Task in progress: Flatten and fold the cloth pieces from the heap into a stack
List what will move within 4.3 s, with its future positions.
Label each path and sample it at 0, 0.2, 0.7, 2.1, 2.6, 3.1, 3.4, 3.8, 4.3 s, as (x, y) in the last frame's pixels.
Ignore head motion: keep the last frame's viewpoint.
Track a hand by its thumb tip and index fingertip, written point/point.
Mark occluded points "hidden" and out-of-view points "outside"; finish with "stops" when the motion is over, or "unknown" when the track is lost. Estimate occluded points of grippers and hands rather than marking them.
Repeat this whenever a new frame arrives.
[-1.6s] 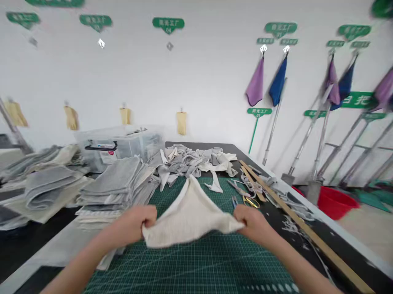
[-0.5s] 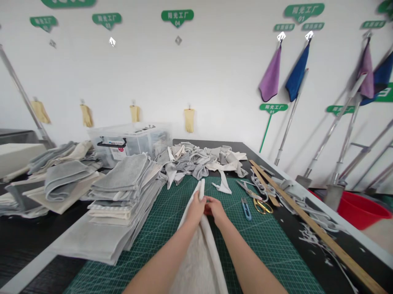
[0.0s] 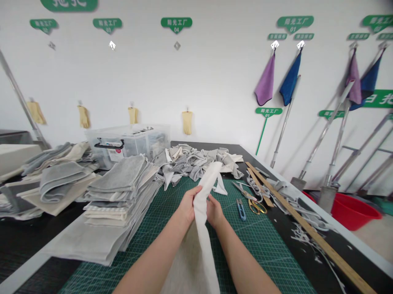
off-white rectangular cloth: (198, 245) (204, 238) (210, 238) (229, 274) (232, 245) (194, 240) (198, 241) (201, 235) (205, 234)
left hand: (203, 188)/(207, 188) (207, 187)/(212, 183) (202, 192)/(205, 180) (157, 144)/(156, 125) (171, 129)/(174, 125) (176, 182)/(174, 183) (176, 182)/(172, 183) (178, 182)/(174, 185) (180, 186)/(179, 183)
right hand: (208, 194)/(202, 192) (225, 193)/(199, 191) (237, 208)/(221, 187) (365, 161)/(345, 144) unknown

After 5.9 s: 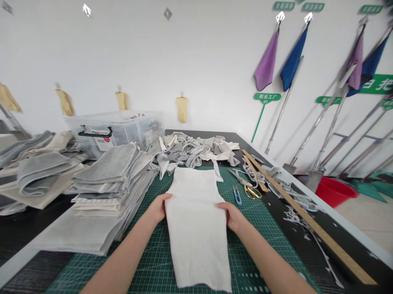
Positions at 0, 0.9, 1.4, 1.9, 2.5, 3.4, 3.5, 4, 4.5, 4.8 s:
off-white rectangular cloth: (196, 220) (196, 223) (194, 223) (195, 222) (195, 225) (196, 223) (196, 223) (195, 213) stops
small white fabric scrap: (217, 173) (217, 173) (217, 173) (217, 173) (217, 173) (217, 173) (217, 173) (217, 173) (213, 154) hidden

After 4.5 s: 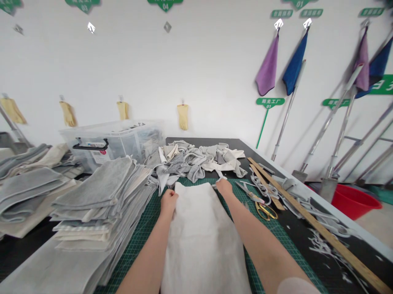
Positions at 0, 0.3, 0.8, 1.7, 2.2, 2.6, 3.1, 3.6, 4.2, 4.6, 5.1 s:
left hand: (176, 195)/(175, 196) (177, 192)/(176, 191) (177, 192)/(177, 188) (174, 189)/(174, 189) (172, 191)/(170, 192) (182, 196)/(184, 192) (175, 188)/(172, 191) unknown
right hand: (217, 181)/(219, 181) (222, 180)/(222, 178) (208, 191)/(207, 188) (218, 185)/(220, 176) (220, 184)/(223, 185) (219, 186)/(221, 188) (222, 186)/(224, 187) (223, 185)/(225, 186) (205, 194)/(210, 186) (208, 200)/(210, 190) (242, 254)/(253, 272)

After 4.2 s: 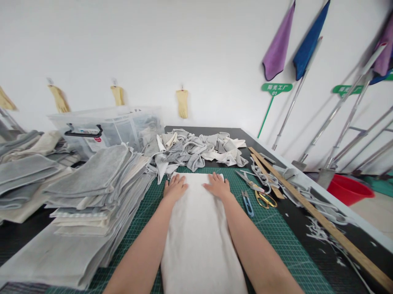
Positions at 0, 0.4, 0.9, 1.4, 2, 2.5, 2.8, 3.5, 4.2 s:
off-white rectangular cloth: (198, 227) (198, 227) (198, 227) (201, 227) (203, 237) (202, 239) (202, 240) (200, 245) (199, 249)
left hand: (187, 184)/(185, 177) (187, 184)/(184, 176) (172, 195)/(162, 202) (168, 269)/(161, 272) (162, 256)/(165, 258) (159, 255)/(163, 251) (150, 257)/(153, 256) (150, 269)/(154, 257) (146, 272)/(132, 288)
right hand: (206, 183)/(210, 174) (208, 188)/(211, 178) (241, 241)/(252, 257) (243, 288)/outside (252, 287)/(250, 256) outside/(248, 261) (257, 291)/(250, 261) (253, 289)/(243, 264) outside

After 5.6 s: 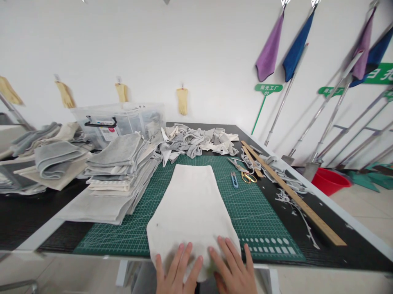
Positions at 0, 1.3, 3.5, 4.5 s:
off-white rectangular cloth: (193, 216) (194, 198) (194, 228) (189, 208)
left hand: (189, 272)/(204, 259) (192, 200)/(193, 188) (140, 231)/(142, 238) (165, 182)/(166, 181)
right hand: (221, 269)/(209, 251) (209, 214)/(210, 200) (264, 243)/(254, 246) (215, 193)/(218, 194)

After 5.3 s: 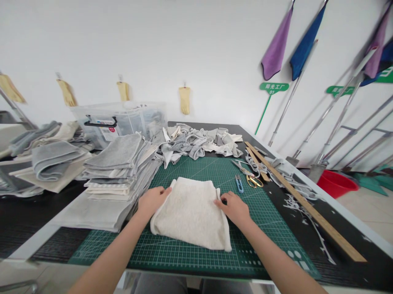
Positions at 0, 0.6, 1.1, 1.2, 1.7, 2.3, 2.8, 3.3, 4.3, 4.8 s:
off-white rectangular cloth: (192, 213) (198, 211) (200, 210) (201, 211) (202, 207) (202, 207) (196, 211) (225, 213) (236, 241) (229, 232)
left hand: (170, 191)/(164, 197) (181, 196)/(183, 188) (177, 189)/(175, 184) (177, 189)/(175, 185) (175, 184)/(173, 183) (171, 183)/(169, 180) (165, 182)/(162, 178) (185, 196)/(187, 196) (212, 212)/(220, 197) (194, 198)/(192, 197)
right hand: (217, 201)/(222, 203) (220, 202)/(217, 188) (227, 199)/(226, 187) (228, 198)/(226, 186) (234, 192)/(236, 180) (240, 189)/(243, 181) (236, 189)/(236, 186) (253, 184)/(252, 182) (273, 204)/(270, 203) (258, 185)/(256, 180)

